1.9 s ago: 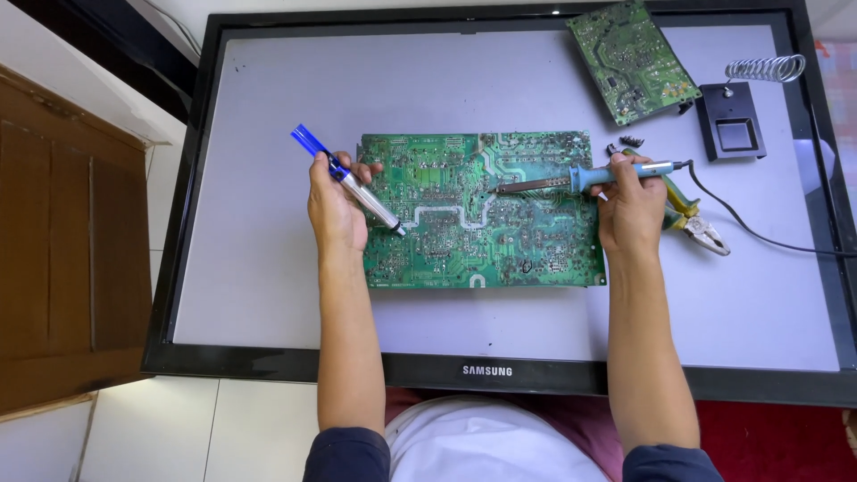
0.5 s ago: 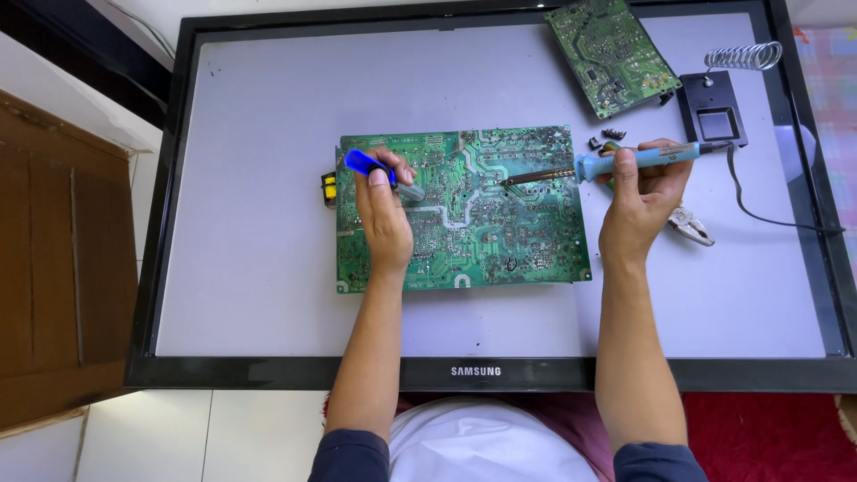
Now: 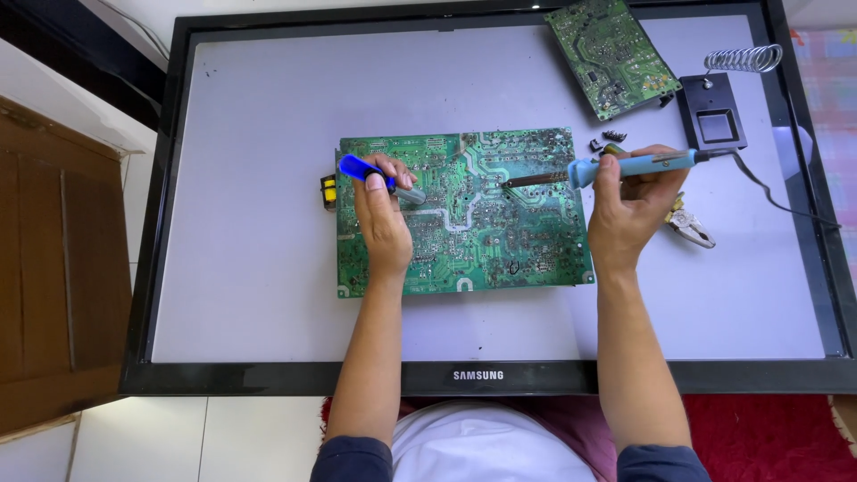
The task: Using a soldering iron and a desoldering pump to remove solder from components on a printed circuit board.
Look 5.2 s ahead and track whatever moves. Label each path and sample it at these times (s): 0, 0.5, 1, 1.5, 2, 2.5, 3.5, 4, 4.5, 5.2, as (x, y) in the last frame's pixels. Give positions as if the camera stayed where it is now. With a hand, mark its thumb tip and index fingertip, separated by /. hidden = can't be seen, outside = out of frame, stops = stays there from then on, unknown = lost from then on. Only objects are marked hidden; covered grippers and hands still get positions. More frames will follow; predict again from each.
light blue soldering iron: (593, 170) (555, 137) (628, 160) (626, 161) (604, 159) (600, 159) (562, 136) (569, 149) (610, 167) (610, 169)
blue and silver desoldering pump: (383, 182) (383, 168) (471, 135) (492, 141) (411, 168) (399, 177) (411, 169) (421, 159) (475, 138) (510, 157)
left hand: (373, 177)/(396, 175) (366, 159)/(382, 160) (488, 129)/(487, 122) (512, 143)/(513, 139) (391, 149)/(419, 158) (363, 161)/(410, 186) (402, 160)/(429, 158) (404, 151)/(436, 154) (468, 125)/(491, 135) (530, 162)/(529, 152)
right hand: (611, 154)/(641, 154) (543, 131)/(567, 121) (653, 140)/(673, 145) (651, 140)/(672, 143) (629, 138)/(646, 139) (630, 137)/(644, 138) (561, 113)/(598, 107) (573, 135)/(603, 110) (633, 145)/(652, 145) (633, 147)/(652, 149)

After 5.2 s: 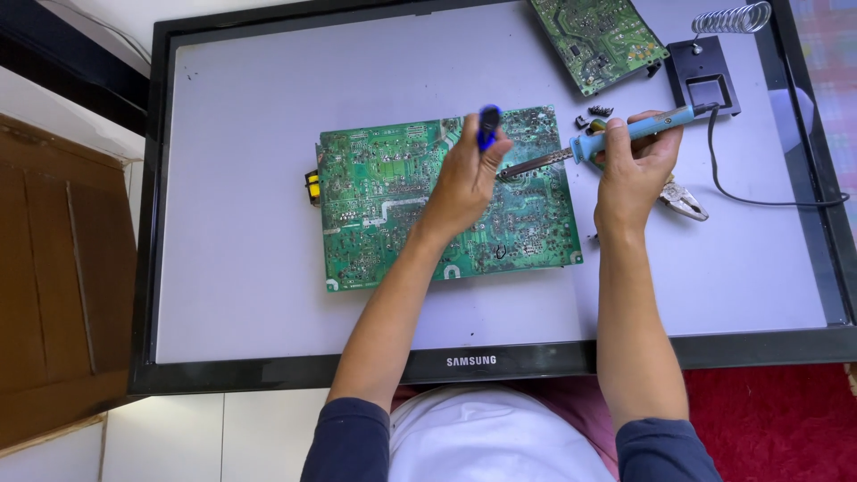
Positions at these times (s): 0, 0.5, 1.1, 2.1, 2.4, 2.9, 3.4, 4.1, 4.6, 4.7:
light blue soldering iron: (593, 145) (586, 141) (578, 139) (564, 149) (566, 150) (584, 149) (581, 142) (556, 146) (528, 145) (523, 153)
blue and silver desoldering pump: (487, 139) (385, 158) (389, 156) (386, 151) (427, 132) (449, 125) (399, 134) (374, 149) stops
left hand: (507, 143)/(507, 133) (328, 153)/(396, 160) (385, 148)/(407, 155) (378, 142)/(402, 149) (421, 124)/(447, 130) (460, 128)/(472, 129) (420, 126)/(422, 125) (371, 142)/(391, 152) (365, 139)/(385, 147) (358, 141)/(387, 146)
right hand: (615, 120)/(635, 120) (613, 118)/(629, 120) (610, 117)/(623, 124) (589, 134)/(611, 130) (592, 133)/(614, 129) (608, 131)/(632, 127) (607, 123)/(628, 127) (575, 130)/(600, 131) (527, 129)/(552, 127) (523, 139)/(546, 140)

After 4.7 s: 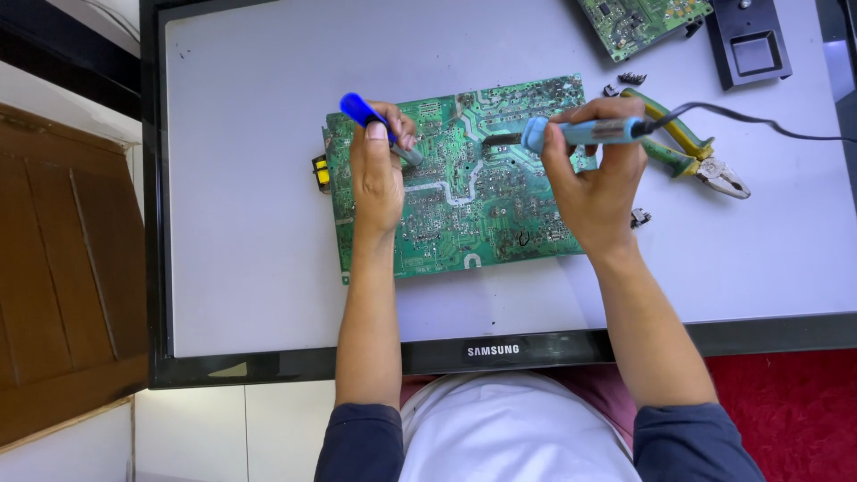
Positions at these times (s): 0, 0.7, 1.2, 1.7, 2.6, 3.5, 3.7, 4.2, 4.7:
light blue soldering iron: (554, 134) (605, 121) (622, 117) (632, 114) (580, 128) (558, 128) stops
blue and silver desoldering pump: (384, 131) (405, 111) (461, 96) (445, 101) (388, 147) (376, 150) (376, 150) (370, 151) (396, 127)
left hand: (373, 126)/(404, 130) (388, 102)/(416, 114) (454, 87)/(479, 97) (465, 99)/(472, 101) (388, 144)/(410, 154) (370, 144)/(393, 152) (370, 145)/(395, 152) (363, 145)/(388, 150) (386, 121)/(412, 128)
right hand: (555, 118)/(582, 119) (633, 97)/(657, 96) (655, 91)/(676, 95) (666, 90)/(686, 93) (609, 99)/(628, 99) (584, 104)/(603, 104) (577, 105)/(604, 106) (586, 103)/(605, 114) (587, 102)/(606, 110)

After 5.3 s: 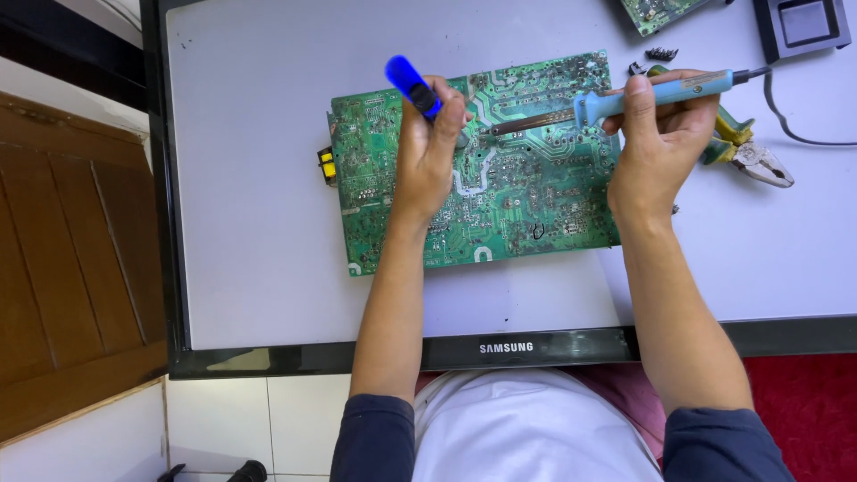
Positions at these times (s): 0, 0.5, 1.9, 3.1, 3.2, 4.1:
light blue soldering iron: (601, 106) (582, 116) (552, 156) (607, 127) (603, 124) (574, 125)
blue and silver desoldering pump: (430, 106) (383, 130) (385, 139) (438, 111) (428, 113) (371, 156)
left hand: (456, 107)/(459, 102) (382, 129)/(405, 128) (373, 132)/(405, 137) (464, 112)/(463, 109) (453, 114)/(461, 113) (357, 147)/(391, 173)
right hand: (640, 77)/(659, 86) (612, 85)/(634, 93) (558, 152)/(584, 153) (646, 93)/(669, 95) (642, 92)/(664, 95) (607, 100)/(629, 97)

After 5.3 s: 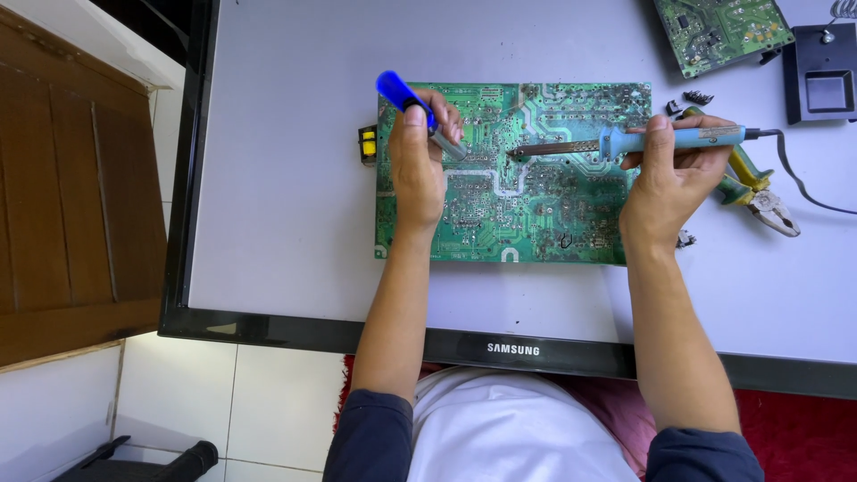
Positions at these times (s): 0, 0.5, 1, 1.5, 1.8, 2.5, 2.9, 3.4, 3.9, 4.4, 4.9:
light blue soldering iron: (625, 142) (628, 141) (650, 139) (646, 137) (637, 137) (630, 141) (619, 135) (579, 107) (614, 130) (655, 137) (659, 134)
blue and silver desoldering pump: (424, 116) (476, 106) (496, 103) (447, 102) (423, 136) (431, 127) (432, 125) (420, 122) (474, 99) (504, 100) (479, 99)
left hand: (421, 111)/(446, 122) (472, 99)/(497, 111) (501, 111)/(518, 112) (479, 105)/(477, 102) (400, 136)/(437, 147) (427, 117)/(448, 137) (430, 116)/(449, 132) (415, 111)/(438, 119) (469, 89)/(497, 100) (502, 92)/(526, 100) (506, 101)/(510, 101)
right hand: (665, 116)/(681, 132) (670, 115)/(685, 129) (698, 114)/(709, 132) (696, 111)/(706, 125) (679, 112)/(691, 125) (667, 118)/(690, 129) (639, 109)/(671, 121) (568, 84)/(603, 86) (626, 113)/(652, 110) (694, 109)/(706, 119) (702, 109)/(716, 119)

